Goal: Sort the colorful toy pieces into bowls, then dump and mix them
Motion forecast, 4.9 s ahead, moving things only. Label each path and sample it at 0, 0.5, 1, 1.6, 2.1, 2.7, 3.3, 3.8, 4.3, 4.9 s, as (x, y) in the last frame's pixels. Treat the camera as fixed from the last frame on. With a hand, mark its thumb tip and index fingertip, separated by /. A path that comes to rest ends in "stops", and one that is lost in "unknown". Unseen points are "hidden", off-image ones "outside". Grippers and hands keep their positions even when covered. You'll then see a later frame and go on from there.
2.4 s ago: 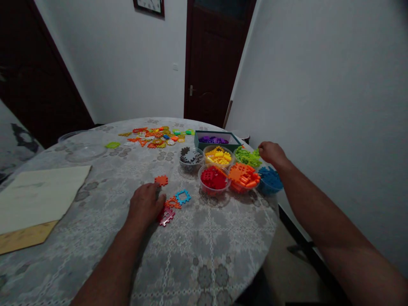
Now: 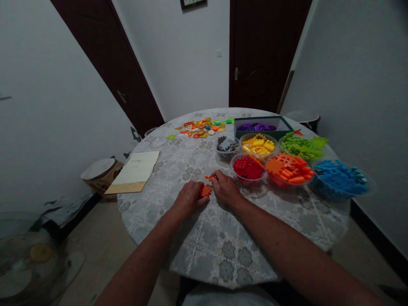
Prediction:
solid orange gear piece: (206, 191) (202, 176) (215, 161) (214, 162) (220, 157) (218, 158) (218, 168) (220, 170) (219, 166) (223, 167)
red gear piece: (206, 186) (211, 178) (216, 170) (215, 171) (218, 170) (221, 170) (248, 162) hidden hidden hidden
orange open-frame piece: (208, 178) (209, 172) (229, 167) (254, 161) stops
blue square gear piece: hidden (219, 177) (239, 167) (265, 154) (230, 174) (247, 164) (261, 156) (269, 156) (263, 148) (324, 158)
left hand: (207, 199)/(206, 187) (207, 181)/(205, 173) (211, 159)/(217, 161) (213, 162)/(216, 163) (220, 163)/(224, 160) (215, 160)/(220, 157) (218, 166)/(218, 168) (222, 168)/(221, 170) (223, 168)/(220, 166) (224, 170)/(222, 167)
right hand: (214, 178)/(211, 178) (214, 173)/(210, 169) (247, 156)/(245, 156) (264, 151)/(257, 141) (222, 171)/(220, 168) (226, 165)/(224, 166) (251, 151)/(249, 153) (269, 144)/(259, 140) (261, 146)/(256, 136) (332, 154)/(321, 146)

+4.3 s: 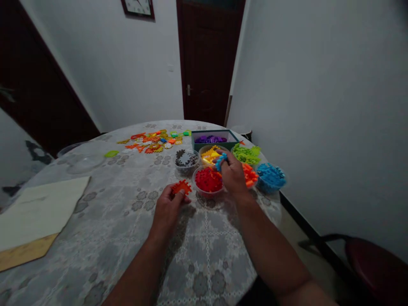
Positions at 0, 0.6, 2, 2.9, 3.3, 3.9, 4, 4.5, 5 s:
solid orange gear piece: (182, 188) (186, 188) (170, 188) (142, 188) (130, 191) (130, 186) hidden hidden hidden
orange open-frame piece: (216, 175) (216, 175) (216, 175) (189, 187) hidden hidden hidden hidden hidden
blue square gear piece: (221, 162) (263, 165) hidden hidden hidden hidden hidden hidden hidden
clear bowl for red pieces: (208, 182) (208, 182) (208, 182) (176, 201) (143, 192) (143, 165) (155, 160) (156, 178) (154, 181)
left hand: (186, 189)/(183, 186) (188, 190)/(185, 186) (170, 190)/(170, 189) (142, 190)/(136, 184) (130, 189)/(130, 186) (124, 186)/(131, 186) (122, 185)/(132, 186) (120, 182)/(137, 180) (139, 179)/(147, 180)
right hand: (220, 161)/(215, 152) (268, 163)/(260, 157) (220, 200)/(215, 193) (195, 209)/(193, 209) (159, 177)/(163, 180) (162, 167)/(166, 171) (170, 168)/(174, 171) (175, 190)/(175, 187) (180, 195)/(176, 193)

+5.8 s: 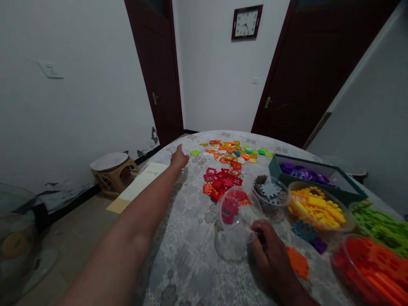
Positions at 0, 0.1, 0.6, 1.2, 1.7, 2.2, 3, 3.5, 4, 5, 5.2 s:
clear bowl for red pieces: (239, 214) (238, 215) (239, 211) (186, 187) (182, 198) (176, 197) stops
empty clear plastic container: (183, 149) (183, 149) (189, 193) (182, 203) (185, 207) (176, 202) stops
clear bowl for gray pieces: (270, 192) (270, 192) (270, 192) (270, 192) (270, 192) (268, 195) (244, 176) (175, 189) (168, 184) stops
clear bowl for orange pieces: (373, 272) (373, 272) (373, 272) (373, 272) (373, 272) (373, 272) (373, 272) (373, 272) (373, 272) (381, 269) (378, 274)
left hand: (187, 157)/(181, 146) (187, 156)/(182, 149) (185, 194)/(183, 193) (172, 219)/(169, 209) (189, 211)/(185, 199) (182, 210)/(178, 196) (232, 212)/(226, 195) (233, 216)/(234, 201) unknown
right hand: (254, 238)/(252, 231) (254, 238)/(251, 232) (255, 236)/(252, 230) (198, 201)/(196, 191) (274, 209)/(273, 197) (274, 203)/(271, 202) (259, 191)/(259, 193) (193, 186)/(192, 181) (244, 246)/(239, 222) outside/(392, 303) outside

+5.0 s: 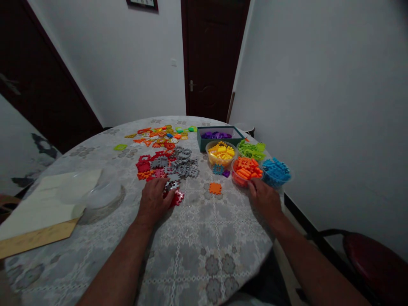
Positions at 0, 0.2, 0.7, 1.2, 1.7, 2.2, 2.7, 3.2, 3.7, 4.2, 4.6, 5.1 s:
clear bowl for orange pieces: (247, 172) (244, 174) (177, 175) (173, 161) (169, 149) (97, 184) (95, 187) stops
clear bowl for blue pieces: (275, 173) (275, 173) (275, 173) (275, 173) (275, 173) (275, 173) (275, 173) (275, 173) (275, 173) (275, 173) (274, 173) (249, 168)
left hand: (173, 189)/(171, 181) (173, 189)/(171, 181) (165, 187)/(164, 181) (167, 186)/(159, 175) (172, 187)/(155, 173) (168, 188)/(165, 177) (166, 186)/(156, 177) (170, 188)/(162, 176) (176, 193)/(174, 182) (181, 201)/(181, 187) (179, 194)/(176, 182) (169, 188)/(165, 182)
right hand: (249, 184)/(250, 183) (248, 186)/(248, 187) (193, 168)/(194, 172) unknown

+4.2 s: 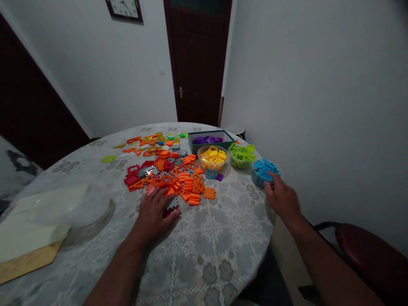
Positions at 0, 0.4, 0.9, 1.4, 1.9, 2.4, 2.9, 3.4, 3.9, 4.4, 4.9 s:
clear bowl for blue pieces: (265, 173) (265, 173) (240, 171) (165, 178) (163, 155) (55, 178) (65, 206) stops
left hand: (175, 210)/(175, 196) (173, 203)/(169, 192) (163, 198)/(157, 192) unknown
right hand: (266, 183)/(266, 173) (270, 184)/(271, 180) (249, 188)/(249, 186) (182, 175)/(181, 180) (179, 158)/(177, 163) (79, 188)/(84, 185) (127, 187)/(123, 176) (173, 173)/(176, 166) (172, 184)/(174, 177) (215, 167)/(216, 166) (215, 165)/(216, 167)

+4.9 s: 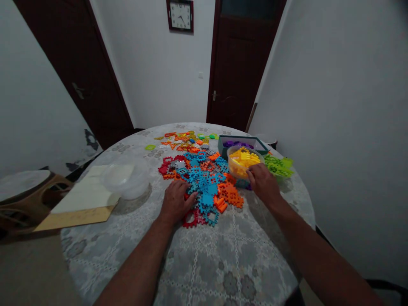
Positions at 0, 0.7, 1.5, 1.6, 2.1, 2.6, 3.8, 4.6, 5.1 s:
clear bowl for yellow pieces: (245, 162) (195, 165) (214, 149) (215, 150) (246, 172) (276, 198) (162, 140) (149, 145) (149, 145)
left hand: (195, 193)/(192, 187) (182, 190)/(181, 181) (196, 194)/(193, 180) (195, 193)/(191, 180) (192, 189)/(186, 180) (192, 188)/(186, 177) (197, 197)/(193, 184) stops
right hand: (247, 171)/(246, 173) (211, 168)/(208, 168) (229, 156)/(228, 161) (227, 157)/(226, 162) (258, 187)/(256, 189) (288, 215)/(286, 216) (168, 148)/(169, 150) (178, 167)/(179, 167) (202, 178)/(201, 170)

